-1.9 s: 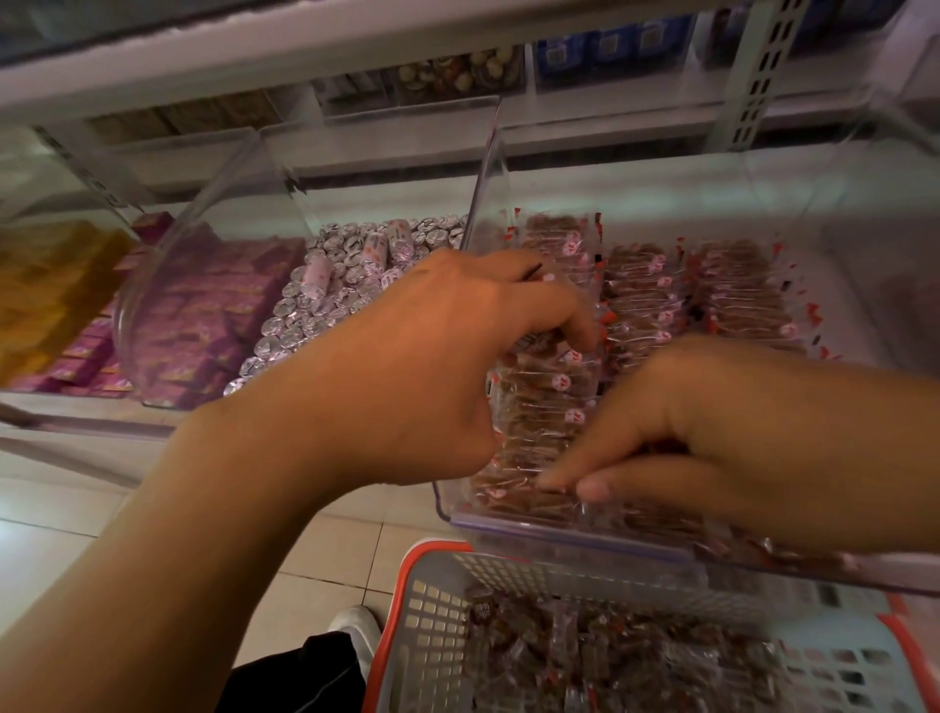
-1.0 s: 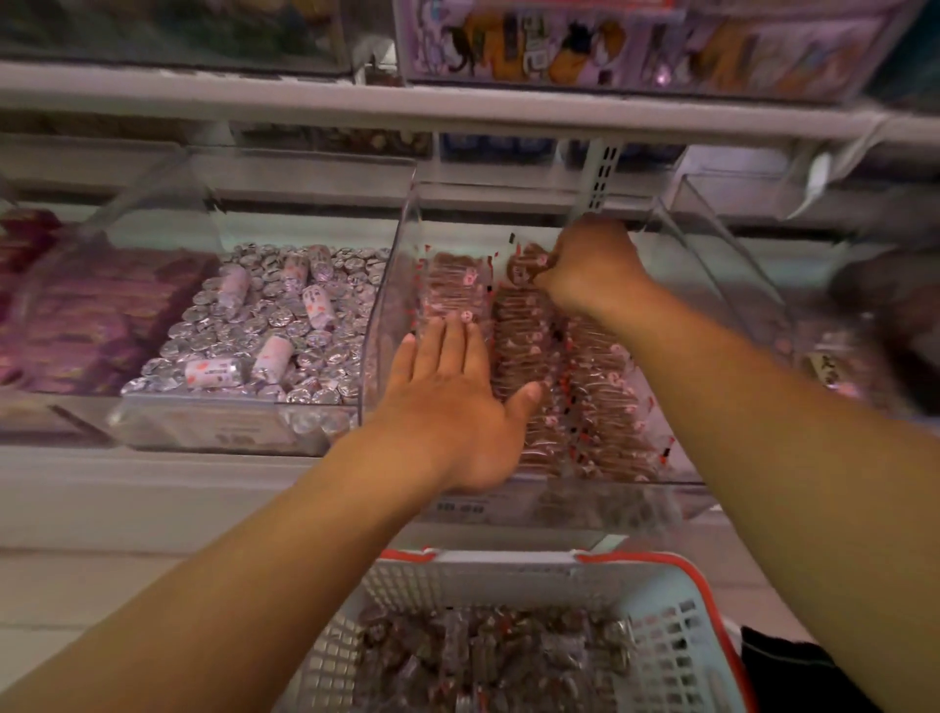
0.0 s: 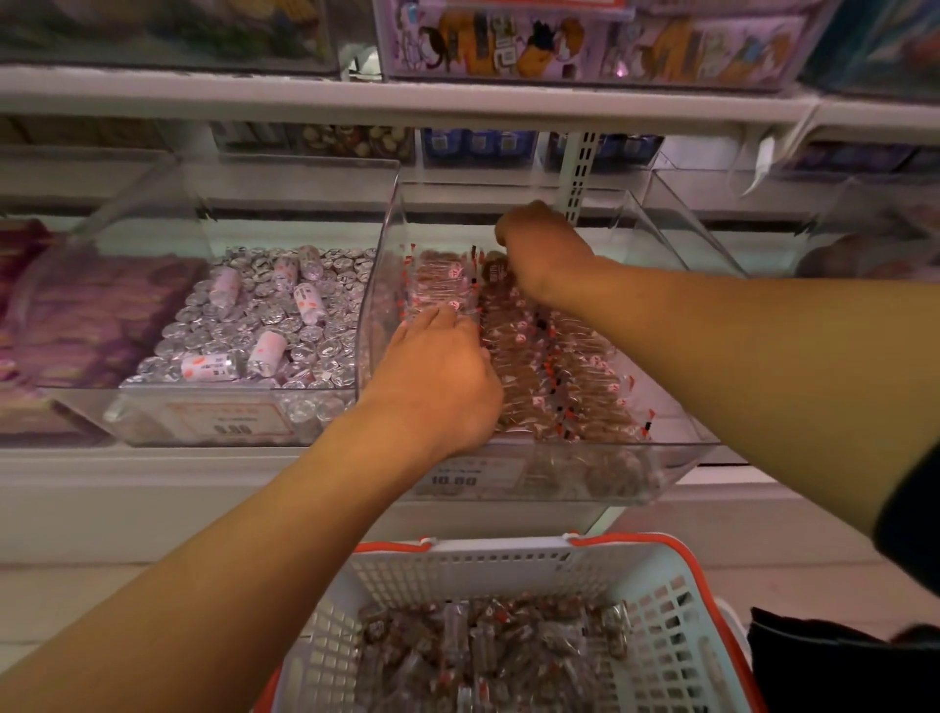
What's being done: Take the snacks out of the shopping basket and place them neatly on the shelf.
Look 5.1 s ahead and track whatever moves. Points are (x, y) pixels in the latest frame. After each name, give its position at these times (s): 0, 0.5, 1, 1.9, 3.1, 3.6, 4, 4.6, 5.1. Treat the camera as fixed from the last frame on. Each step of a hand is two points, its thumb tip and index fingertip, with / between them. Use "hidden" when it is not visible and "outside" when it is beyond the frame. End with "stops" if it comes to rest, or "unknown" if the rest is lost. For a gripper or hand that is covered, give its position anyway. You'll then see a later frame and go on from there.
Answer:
clear-wrapped brown snack: (498, 271) (520, 318) (520, 318) (520, 318) (520, 318) (520, 318) hidden hidden hidden
bunch of clear-wrapped brown snacks: hidden hidden hidden (517, 703) (552, 566) (615, 498) (520, 293) (511, 282) (503, 280)
left hand: (482, 341)/(468, 333) (554, 517)/(516, 534) outside/(366, 710) outside (610, 676)/(633, 620) (642, 472)/(626, 464) (498, 402)/(455, 369) (503, 403)/(469, 385) (501, 401)/(467, 388)
right hand: (530, 255)/(520, 256) (620, 467)/(611, 503) outside/(586, 633) (514, 699)/(511, 700) (563, 646)/(531, 474) (623, 583)/(598, 470) (510, 303)/(543, 291) (508, 288)/(525, 254) (508, 292)/(511, 260)

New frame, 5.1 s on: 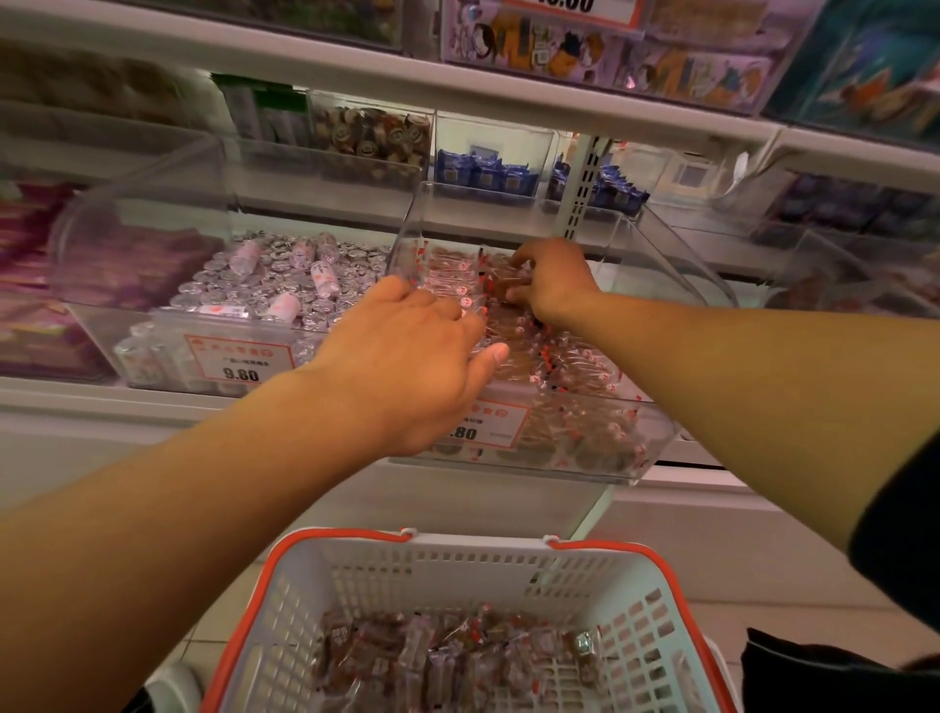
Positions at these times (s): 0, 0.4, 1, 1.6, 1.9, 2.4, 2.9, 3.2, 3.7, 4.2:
bunch of clear-wrapped brown snacks: hidden hidden hidden hidden hidden (491, 703) (500, 694) (510, 673) (586, 478) (597, 415)
left hand: (513, 342)/(476, 346) (513, 338)/(476, 352) (504, 358)/(461, 382) (389, 702)/(327, 635) (407, 664)/(354, 650) outside/(417, 689) (431, 688)/(408, 710) (462, 658)/(450, 689) (531, 425)/(552, 493) (542, 391)/(539, 406)
right hand: (511, 290)/(516, 263) (503, 287)/(497, 244) (529, 229)/(525, 233) (538, 704)/(600, 631) (479, 674)/(531, 633) (483, 707)/(496, 684) (510, 694)/(526, 705) (546, 695)/(557, 690) (601, 518)/(590, 511) (673, 447)/(653, 437)

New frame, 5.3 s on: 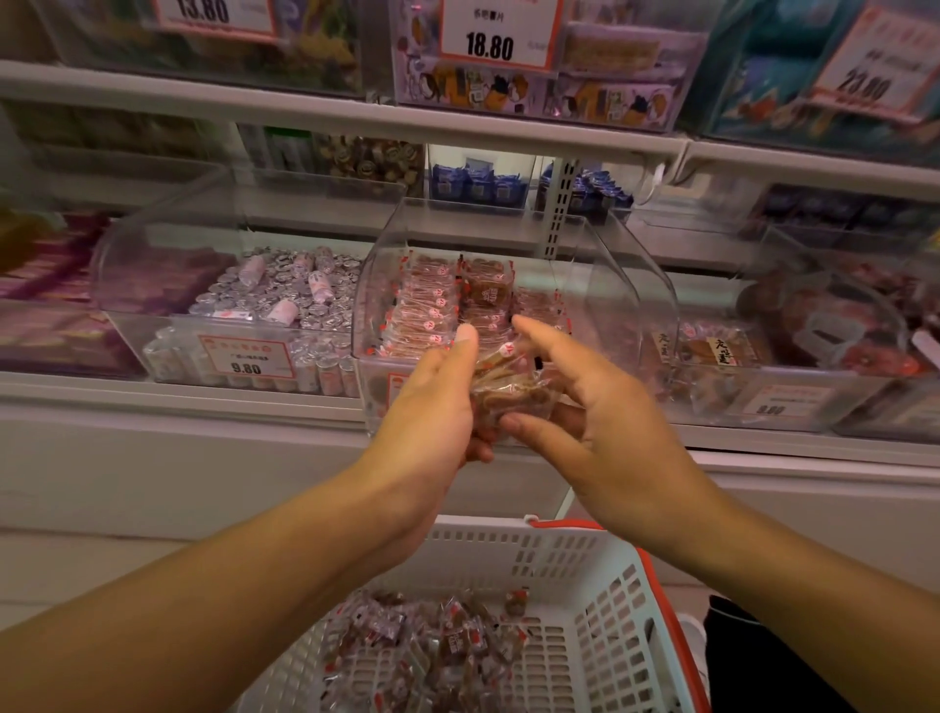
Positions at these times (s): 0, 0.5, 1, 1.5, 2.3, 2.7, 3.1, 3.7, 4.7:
bunch of clear-wrapped brown snacks: (510, 385) (516, 374) (498, 297) (490, 298) stops
left hand: (471, 323)/(504, 359) (501, 335)/(497, 345) (429, 325)/(432, 312) (425, 322)/(438, 304) (435, 309)/(436, 305) (416, 595)/(401, 577) outside/(383, 684) (408, 681)/(388, 693) (449, 702)/(454, 711)
right hand: (501, 420)/(507, 314) (493, 414)/(502, 347) (489, 321)/(509, 289) (491, 312)/(520, 261) (477, 270)/(481, 246) (455, 605)/(458, 590) (435, 693)/(509, 667) (470, 699)/(493, 667) (522, 680)/(518, 639)

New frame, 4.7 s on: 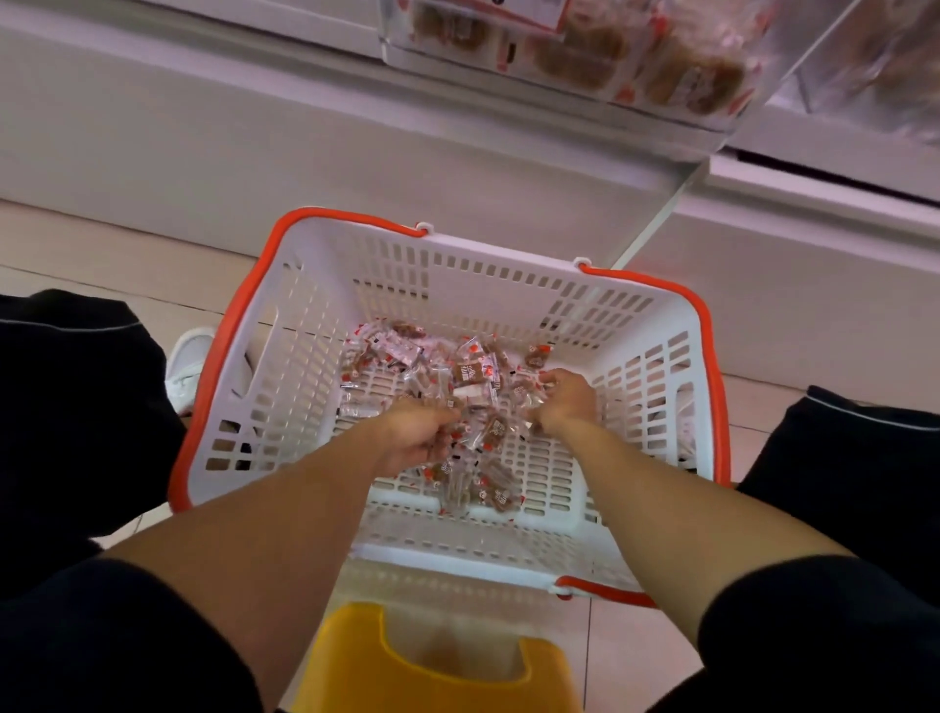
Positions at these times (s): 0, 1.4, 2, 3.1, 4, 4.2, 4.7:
bunch of clear-wrapped brown snacks: (507, 409) outside outside outside outside stops
left hand: (459, 418)/(463, 426) outside/(702, 111) (595, 99)/outside outside outside (460, 183)/(424, 174) (448, 480)/(423, 423)
right hand: (530, 417)/(533, 385) (624, 129)/outside (659, 2)/outside outside outside (514, 137)/(507, 175) (450, 491)/(510, 432)

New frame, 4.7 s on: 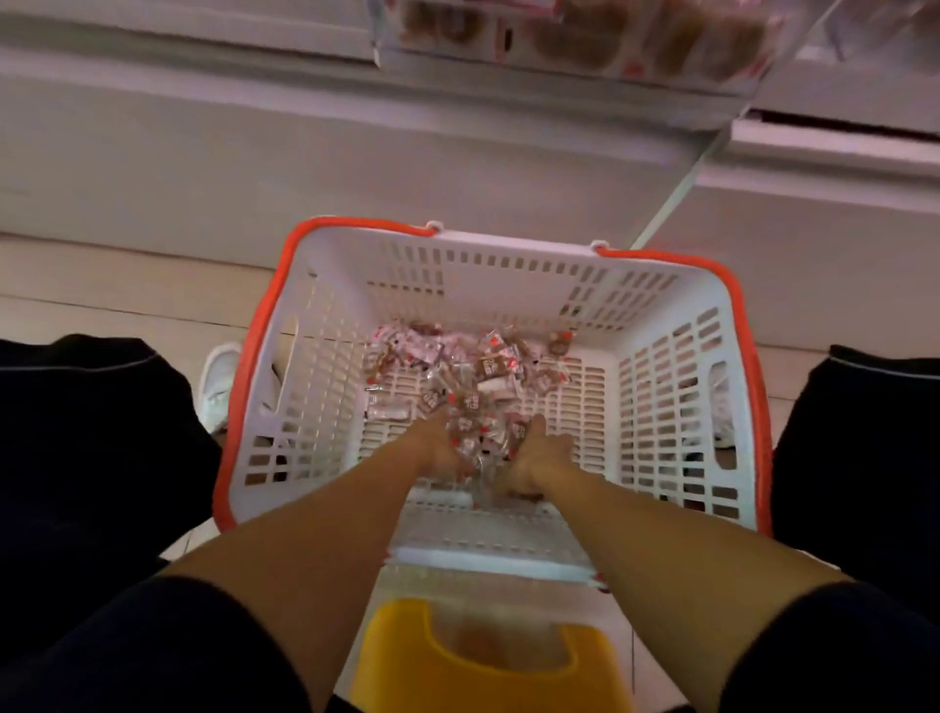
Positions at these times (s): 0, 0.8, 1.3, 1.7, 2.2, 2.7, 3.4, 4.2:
bunch of clear-wrapped brown snacks: hidden (493, 436) (517, 361) outside outside outside outside outside
left hand: (479, 475)/(449, 419) (459, 439)/(473, 451) (500, 349)/(508, 349) outside outside outside unknown
right hand: (481, 485)/(537, 421) (513, 423)/(515, 424) (565, 356)/(543, 340) (751, 23)/outside outside outside outside outside

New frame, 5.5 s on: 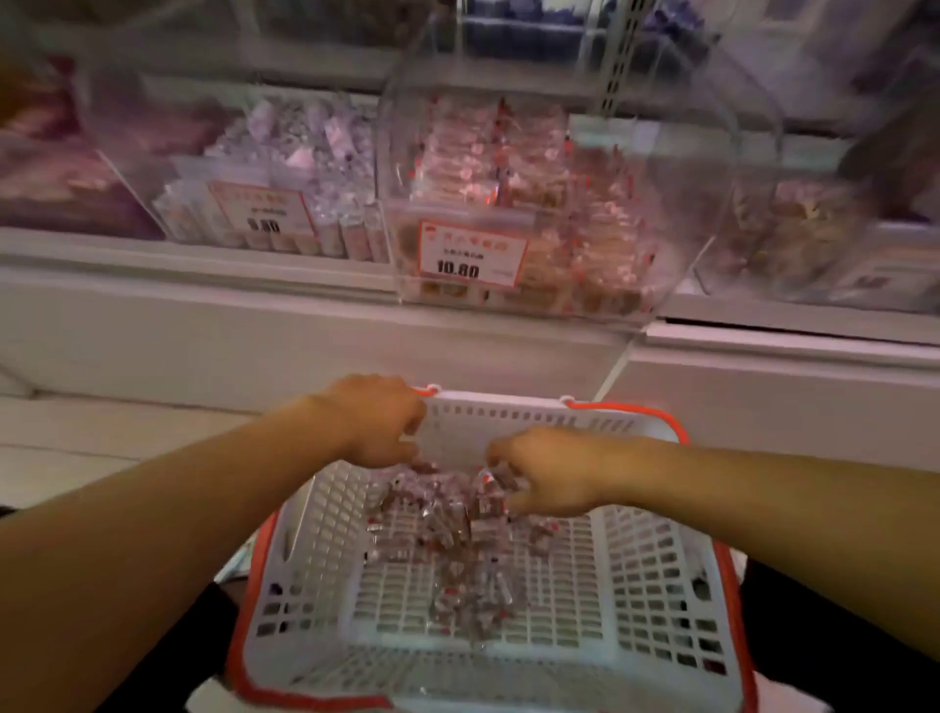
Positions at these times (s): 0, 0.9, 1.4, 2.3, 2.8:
bunch of clear-wrapped brown snacks: hidden hidden (488, 561) (592, 248) (567, 101)
left hand: (425, 440)/(416, 423) (439, 538)/(383, 530) (446, 543)/(443, 562) (545, 272)/(585, 254) (557, 5)/(569, 43)
right hand: (507, 493)/(495, 469) (520, 545)/(529, 506) (521, 563)/(528, 539) (638, 250)/(605, 219) (596, 57)/outside

